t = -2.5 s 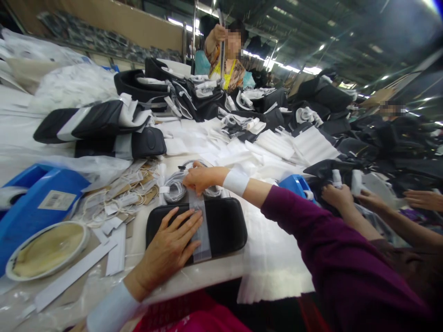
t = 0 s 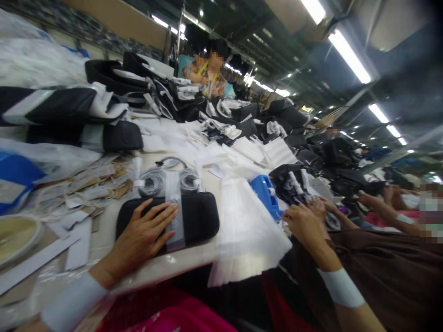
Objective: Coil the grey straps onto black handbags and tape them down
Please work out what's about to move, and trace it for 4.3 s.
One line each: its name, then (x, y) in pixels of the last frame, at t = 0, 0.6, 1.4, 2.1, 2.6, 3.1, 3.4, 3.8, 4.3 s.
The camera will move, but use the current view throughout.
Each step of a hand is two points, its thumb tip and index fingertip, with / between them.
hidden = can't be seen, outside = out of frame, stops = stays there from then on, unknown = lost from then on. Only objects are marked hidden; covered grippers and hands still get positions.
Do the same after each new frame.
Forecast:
black handbag with coiled grey straps: (168, 219) (171, 225) (175, 224) (173, 225) (178, 231) (173, 233) (176, 228) (168, 228) (168, 228)
paper hang tag with string: hidden hidden hidden hidden hidden hidden hidden (21, 187) (46, 164)
left hand: (171, 231)/(181, 213) (172, 230)/(178, 213) (171, 230)/(178, 212) (136, 207)/(135, 196) (134, 217)/(128, 204) (30, 195)/(50, 195) (33, 195)/(46, 196) outside (23, 130)/(19, 129)

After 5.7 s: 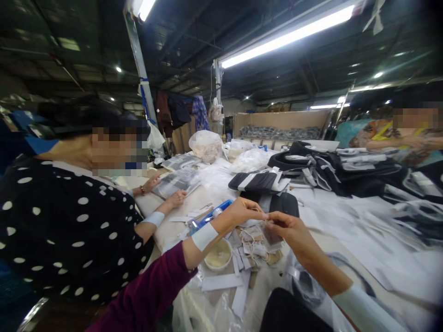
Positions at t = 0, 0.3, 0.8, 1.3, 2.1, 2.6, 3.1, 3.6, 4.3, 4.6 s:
paper hang tag with string: (271, 232) (270, 236) (272, 238) (404, 264) (360, 266) (402, 283) (408, 291) (373, 272) (360, 269) (370, 275)
left hand: (272, 219)/(266, 219) (271, 214)/(261, 219) (291, 209)/(280, 213) (340, 224)/(341, 220) (359, 278)/(369, 285) (392, 284)/(390, 279) (405, 287)/(382, 272) (365, 270)/(351, 254) (362, 270)/(363, 259) (364, 271)/(362, 268)
right hand: (266, 225)/(262, 221) (266, 231)/(261, 225) (277, 236)/(273, 237) (386, 228)/(377, 233) (374, 281)/(368, 279) (393, 269)/(387, 265) (399, 294)/(375, 271) (381, 272)/(381, 275) (362, 276)/(359, 275) (382, 281)/(370, 274)

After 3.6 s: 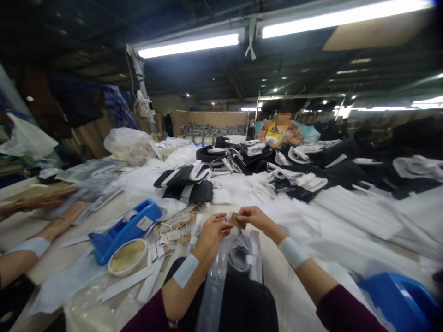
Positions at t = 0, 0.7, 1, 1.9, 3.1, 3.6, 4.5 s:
black handbag with coiled grey straps: (220, 297) (220, 297) (220, 297) (220, 297) (210, 291) (216, 283) (221, 281)
paper hang tag with string: (235, 219) (230, 221) (235, 222) (244, 224) hidden hidden hidden
left hand: (228, 220)/(226, 213) (228, 221)/(230, 213) (230, 221)/(230, 219) (243, 227)/(247, 231) (177, 273)/(182, 255) (261, 254)/(261, 261) (268, 270)/(254, 274)
right hand: (237, 218)/(241, 220) (232, 225)/(232, 225) (241, 223)/(237, 222) (252, 222)/(247, 222) (250, 283)/(249, 269) (247, 278)/(251, 270) (262, 198)/(264, 197)

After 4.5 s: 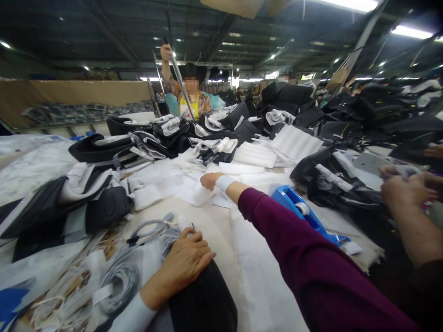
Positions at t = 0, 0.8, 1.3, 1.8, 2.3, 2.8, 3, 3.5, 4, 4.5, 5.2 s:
black handbag with coiled grey straps: (176, 300) (223, 269) (217, 270) (214, 285) (205, 297) (205, 286) (208, 283) (213, 283) (207, 287) (192, 286) outside
white foam strip: (203, 195) (243, 279) (234, 287) (230, 279) (234, 278) (218, 261) (215, 257) (213, 252) (225, 267) (217, 272) hidden
left hand: (215, 253)/(206, 265) (206, 250)/(206, 259) (206, 249)/(205, 261) (214, 250)/(213, 238) (212, 260)/(214, 255) (210, 262)/(211, 260) (210, 260)/(212, 258) (211, 256)/(219, 244) (214, 254)/(219, 248) (214, 251)/(207, 262) (209, 250)/(213, 246)
right hand: (192, 182)/(194, 180) (227, 255)/(216, 221) (207, 252)/(200, 227) (203, 246)/(196, 226) (253, 283)/(236, 286) (224, 280)/(227, 272) (218, 275)/(223, 270) (216, 270)/(220, 267) (229, 284)/(225, 269) (221, 295)/(224, 286) (189, 248)/(202, 222)

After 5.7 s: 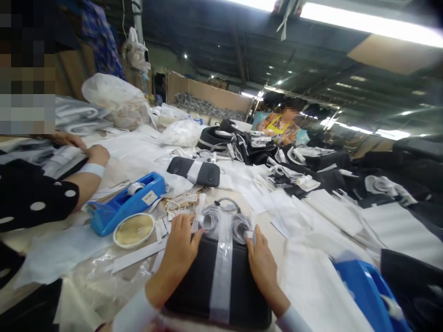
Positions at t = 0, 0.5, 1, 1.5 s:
black handbag with coiled grey straps: (220, 275) (238, 280) (228, 274) (215, 260)
left hand: (204, 226)/(202, 218) (211, 263)/(205, 240) (204, 276)/(200, 241) (190, 277)/(193, 252)
right hand: (250, 237)/(256, 227) (267, 256)/(274, 242) (201, 232)/(204, 238) (202, 230)/(207, 240)

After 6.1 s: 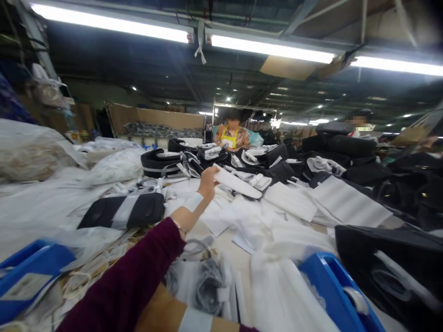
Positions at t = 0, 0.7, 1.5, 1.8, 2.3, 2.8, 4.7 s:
white foam strip: (237, 183) hidden outside outside outside outside hidden
left hand: (221, 167)/(224, 169) outside outside/(124, 328) outside/(142, 306) outside outside outside/(129, 320)

